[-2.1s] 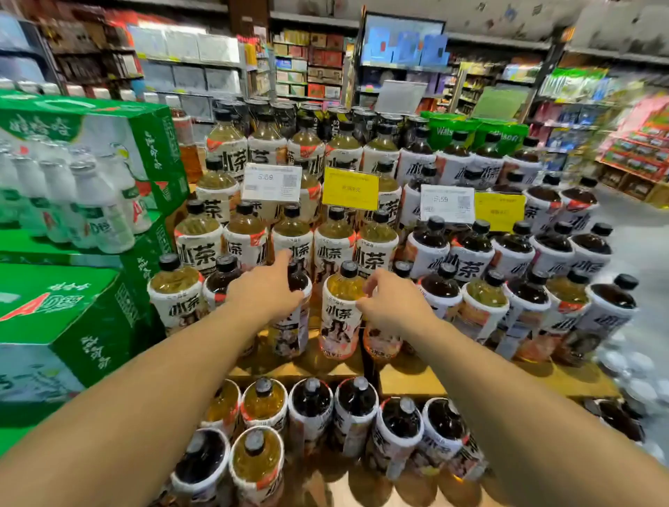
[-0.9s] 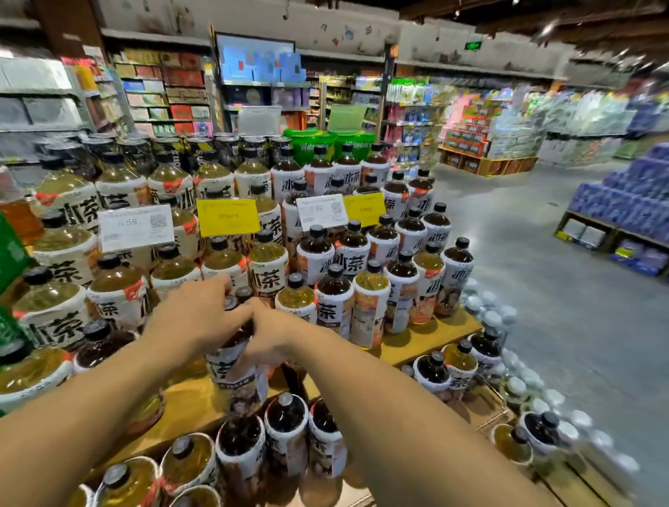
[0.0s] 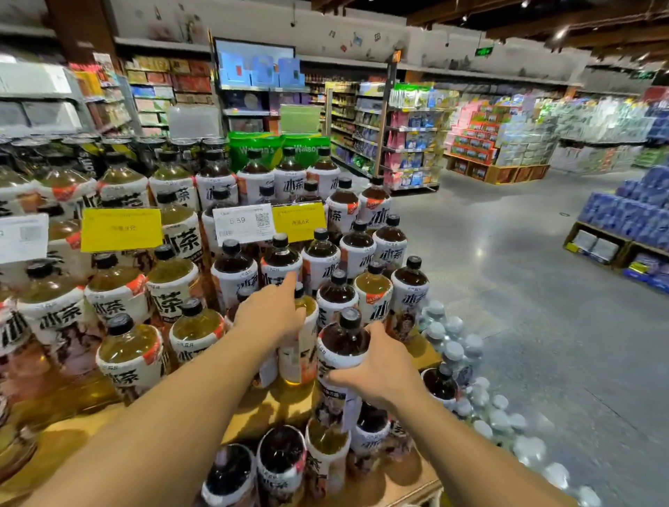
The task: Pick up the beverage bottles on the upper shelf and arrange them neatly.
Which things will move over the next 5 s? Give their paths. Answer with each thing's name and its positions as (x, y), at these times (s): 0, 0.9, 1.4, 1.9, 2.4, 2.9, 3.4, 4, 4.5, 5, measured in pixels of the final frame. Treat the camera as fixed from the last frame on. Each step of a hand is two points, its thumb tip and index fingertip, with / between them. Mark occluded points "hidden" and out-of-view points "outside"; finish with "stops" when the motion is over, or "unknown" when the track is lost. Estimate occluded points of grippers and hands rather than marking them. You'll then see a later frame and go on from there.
dark iced tea bottle: (341, 371) (308, 334) (295, 334) (302, 327) stops
yellow iced tea bottle: (298, 337) (231, 391) (19, 426) (65, 388) (80, 384) stops
dark iced tea bottle with lemon label: outside outside outside outside outside outside outside (242, 396) (401, 339) (429, 319)
left hand: (302, 305)/(293, 272) (231, 331)/(205, 340) outside (47, 332)/(12, 331) (37, 333)/(6, 322) outside outside (264, 342)/(231, 335) (425, 271)/(395, 291) (395, 276)/(376, 268)
right hand: (327, 377)/(360, 342) (292, 336)/(333, 299) (271, 334)/(303, 308) (294, 349)/(322, 332) (298, 345)/(322, 336) (243, 344)/(268, 346) (73, 404)/(116, 381) (240, 421)/(265, 359) (392, 357)/(402, 326) (414, 336)/(429, 307)

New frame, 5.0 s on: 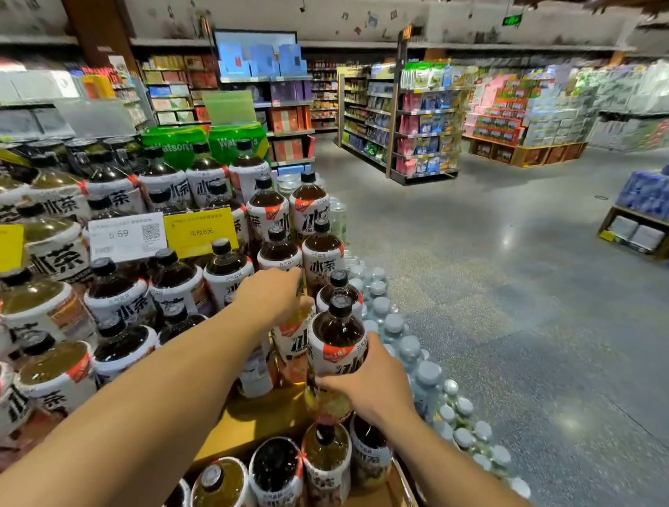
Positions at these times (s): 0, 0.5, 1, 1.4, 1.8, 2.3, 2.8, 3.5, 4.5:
dark iced tea bottle with lemon label: (337, 358) (335, 353) (294, 342) (300, 327) (295, 327) (289, 328) stops
yellow iced tea bottle with peach label: (294, 337) (274, 321) (114, 410) outside outside outside outside outside outside
left hand: (312, 297)/(289, 287) (282, 257)/(254, 252) (106, 320)/(65, 325) outside outside outside outside outside (180, 469)/(181, 450)
right hand: (311, 381)/(347, 338) (310, 373)/(351, 336) (277, 358)/(311, 337) (274, 344)/(304, 349) unknown

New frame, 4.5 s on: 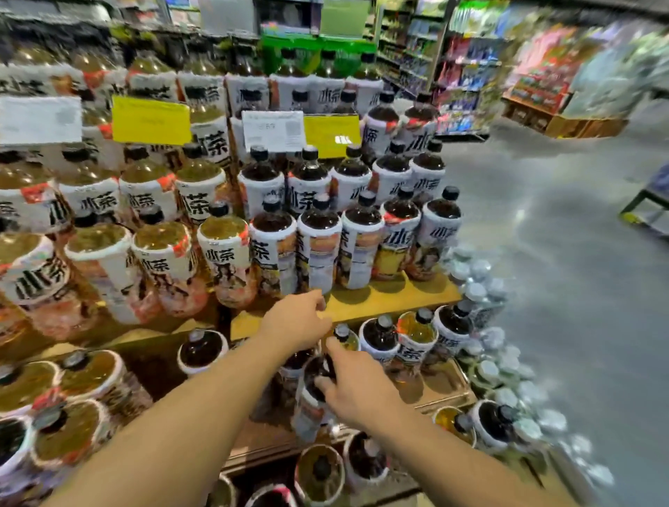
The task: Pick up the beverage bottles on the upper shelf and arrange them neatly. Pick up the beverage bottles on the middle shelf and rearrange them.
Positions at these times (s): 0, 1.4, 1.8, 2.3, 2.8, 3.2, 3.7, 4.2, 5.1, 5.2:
dark iced tea bottle: (316, 397) (352, 379) (337, 362) (334, 361) (331, 361) (330, 359) (332, 360) (336, 353) stops
yellow iced tea bottle: (341, 345) (331, 345) (296, 353) (174, 395) (153, 389) (155, 371) stops
left hand: (330, 318)/(322, 308) (350, 285)/(323, 277) (297, 302)/(278, 299) (170, 343)/(142, 339) (154, 349)/(130, 345) (152, 333)/(133, 332) (156, 344)/(145, 341) (250, 322)/(242, 322) (387, 330)/(387, 315) (387, 330)/(387, 315)
right hand: (315, 374)/(322, 353) (351, 351)/(355, 334) (337, 344)/(340, 327) (337, 350)/(336, 329) (333, 349)/(333, 330) (336, 345)/(333, 329) (337, 342)/(335, 329) (355, 344)/(357, 324) (414, 321)/(424, 310) (417, 327)/(426, 314)

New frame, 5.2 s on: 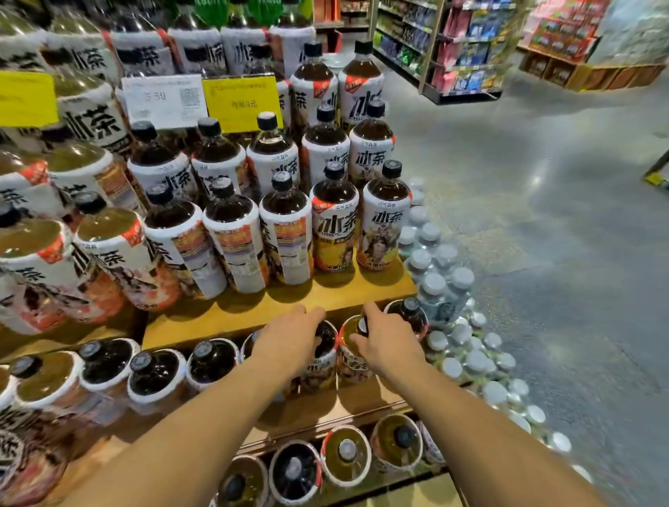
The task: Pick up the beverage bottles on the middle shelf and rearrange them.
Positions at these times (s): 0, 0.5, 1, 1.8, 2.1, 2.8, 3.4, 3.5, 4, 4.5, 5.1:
yellow iced tea bottle: (354, 350) (341, 380) (164, 444) outside outside outside outside outside outside outside outside
left hand: (318, 335)/(320, 317) (321, 367)/(325, 321) (193, 432)/(187, 340) outside outside outside outside outside outside outside outside
right hand: (351, 331)/(365, 314) (331, 350)/(347, 335) (147, 389)/(170, 371) outside outside outside outside outside outside outside outside

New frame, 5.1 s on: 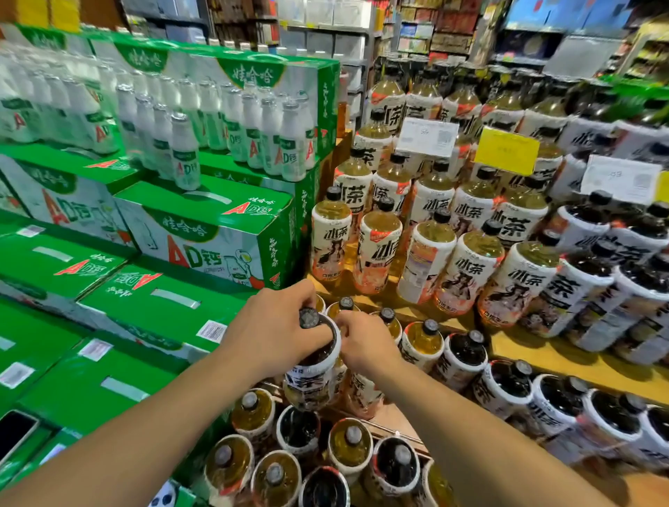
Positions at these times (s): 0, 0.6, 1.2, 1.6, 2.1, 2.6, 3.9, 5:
dark iced tea bottle: (311, 363) (511, 401) outside outside outside outside outside outside
left hand: (329, 325)/(309, 315) (576, 374)/(548, 352) outside outside outside outside outside outside
right hand: (334, 333)/(329, 326) (523, 425)/(527, 349) outside outside outside outside outside outside

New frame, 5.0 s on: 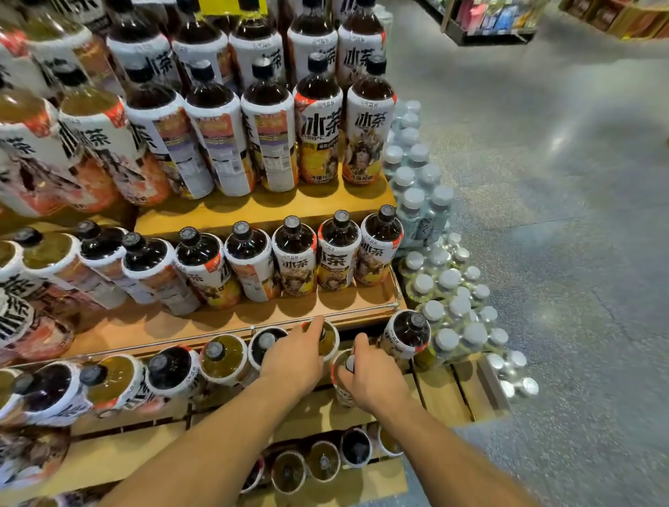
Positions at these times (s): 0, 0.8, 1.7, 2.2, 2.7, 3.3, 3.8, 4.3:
yellow iced tea bottle: (347, 378) (186, 442) (110, 453) (77, 461) (73, 457) (44, 454) (29, 432) (58, 400)
dark iced tea bottle: (52, 394) (52, 394) (52, 394) (54, 392) (52, 421) outside outside outside
left hand: (319, 353)/(321, 312) (152, 426)/(173, 411) (73, 424)/(92, 418) (24, 395)/(14, 367) (33, 422)/(24, 400) outside outside outside
right hand: (339, 363)/(355, 353) (147, 441)/(179, 400) (64, 448)/(89, 424) (26, 455)/(55, 429) (26, 453)/(50, 428) outside/(15, 432) outside (31, 391)/(34, 372)

